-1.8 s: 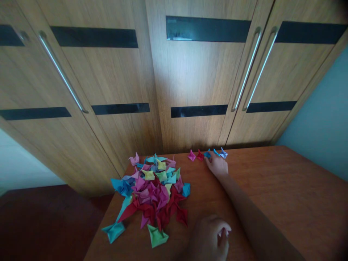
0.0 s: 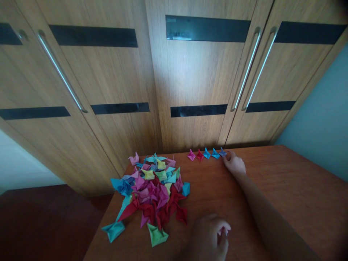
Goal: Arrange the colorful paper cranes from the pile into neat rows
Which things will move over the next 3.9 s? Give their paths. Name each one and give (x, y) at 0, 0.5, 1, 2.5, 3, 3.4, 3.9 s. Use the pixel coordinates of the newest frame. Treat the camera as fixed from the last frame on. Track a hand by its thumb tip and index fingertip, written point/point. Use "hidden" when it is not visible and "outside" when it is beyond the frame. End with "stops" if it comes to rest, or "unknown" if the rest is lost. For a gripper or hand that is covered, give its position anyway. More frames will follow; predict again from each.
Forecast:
light green paper crane: (158, 236) (158, 236) (158, 236) (222, 178) (236, 154) (231, 152) (231, 152)
left hand: (225, 235)/(232, 234) (215, 228)/(224, 218) (142, 240)/(152, 226) (212, 180)/(214, 176) (217, 202)/(223, 201) stops
right hand: (224, 157)/(228, 152) (227, 159)/(230, 154) (221, 174)/(220, 177) (228, 178)/(225, 176) (238, 158)/(238, 160) (233, 155)/(235, 157) (232, 156)/(235, 157)

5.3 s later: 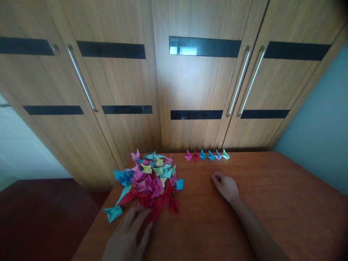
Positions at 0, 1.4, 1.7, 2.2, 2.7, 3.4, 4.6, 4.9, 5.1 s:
red paper crane: (156, 210) (200, 183) (219, 163) (234, 156) stops
red paper crane: (173, 206) (173, 206) (173, 206) (173, 206) (173, 206) (173, 206) (175, 205) (182, 197) (189, 188)
left hand: (147, 224)/(150, 213) (194, 182)/(198, 181) (204, 193)/(210, 190) (205, 199)/(211, 199) (206, 202)/(212, 201) (206, 200)/(212, 200) (169, 215)/(172, 215) (171, 207)/(175, 208) (179, 193)/(182, 190)
right hand: (214, 177)/(213, 180) (204, 185)/(203, 183) (224, 167)/(223, 169) (236, 159)/(238, 161) (234, 159)/(237, 161) (235, 165)/(236, 166) (227, 170)/(228, 172) (221, 170)/(222, 172) (211, 180)/(208, 178)

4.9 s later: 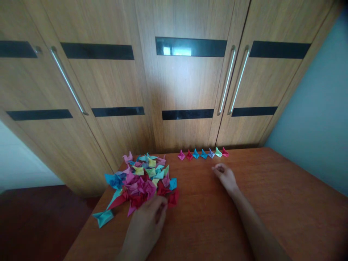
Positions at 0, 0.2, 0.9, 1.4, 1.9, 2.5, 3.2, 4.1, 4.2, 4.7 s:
red paper crane: (172, 198) (179, 189) (223, 154) (234, 152) (231, 153) stops
left hand: (162, 209)/(166, 209) (169, 194)/(173, 190) (191, 197)/(196, 190) (189, 197)/(194, 191) (189, 195)/(195, 195) (188, 195)/(194, 194) (179, 194)/(185, 191) (145, 199)/(148, 197) (146, 198)/(148, 194) (146, 197)/(146, 192)
right hand: (213, 168)/(214, 170) (202, 179)/(199, 178) (228, 159)/(227, 160) (235, 156)/(238, 156) (232, 155)/(236, 157) (233, 158)/(236, 158) (226, 171)/(226, 169) stops

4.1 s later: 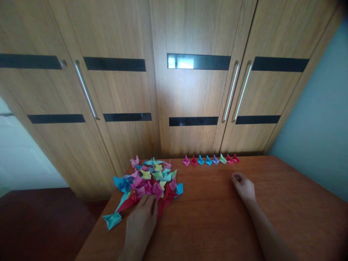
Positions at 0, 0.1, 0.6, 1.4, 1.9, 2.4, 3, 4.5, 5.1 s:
magenta paper crane: (157, 190) (157, 190) (159, 194) (186, 191) (203, 189) (250, 161) (243, 159) stops
left hand: (154, 201)/(156, 200) (155, 200)/(156, 198) (154, 200)/(155, 195) (161, 198)/(162, 194) (195, 192)/(198, 191) (200, 200)/(205, 203) stops
right hand: (233, 177)/(232, 176) (233, 177)/(232, 176) (233, 177)/(232, 176) (223, 175)/(221, 175) (209, 187)/(206, 187) (251, 166)/(252, 167) (244, 162)/(247, 164) (242, 160)/(250, 160) (241, 162)/(249, 160)

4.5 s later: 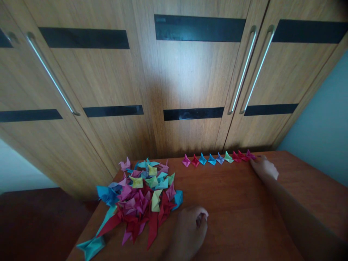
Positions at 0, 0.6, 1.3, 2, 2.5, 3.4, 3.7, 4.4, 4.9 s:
red paper crane: (166, 205) (166, 205) (166, 205) (166, 205) (168, 209) (243, 166) (257, 163) (253, 163) (252, 162)
left hand: (203, 218)/(210, 221) (203, 218)/(209, 220) (201, 220)/(208, 217) (158, 224)/(165, 216) (159, 222)/(164, 214) (202, 218)/(206, 205) (200, 219)/(208, 212) (202, 219)/(209, 217) (202, 219)/(210, 219)
right hand: (250, 158)/(258, 157) (250, 160)/(258, 158) (215, 184)/(214, 186) (216, 185)/(214, 189) (214, 187)/(213, 190) (247, 174)/(245, 174) (259, 169)/(260, 170) (255, 167)/(259, 169) (254, 166)/(258, 168)

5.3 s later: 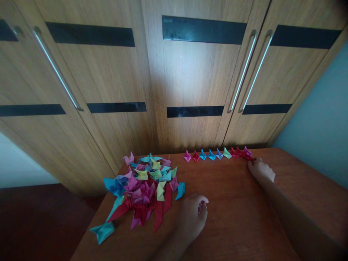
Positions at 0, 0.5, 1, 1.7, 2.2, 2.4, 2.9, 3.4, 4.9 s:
blue paper crane: (181, 191) (181, 191) (181, 191) (185, 187) (194, 190) (195, 192) (192, 190) (203, 177) (244, 159)
left hand: (203, 205)/(210, 204) (202, 204)/(208, 200) (183, 195)/(186, 184) (182, 192)/(187, 184) (190, 190)/(192, 187) (189, 189)/(192, 189) (186, 187)/(187, 190) (189, 186)/(196, 195) (198, 198)/(203, 203)
right hand: (249, 161)/(255, 162) (240, 167)/(240, 169) (229, 171)/(228, 172) (229, 171)/(227, 172) (226, 172)/(225, 173) (215, 181)/(212, 178) (200, 197)/(193, 189) (213, 182)/(210, 181) (245, 163)/(249, 163)

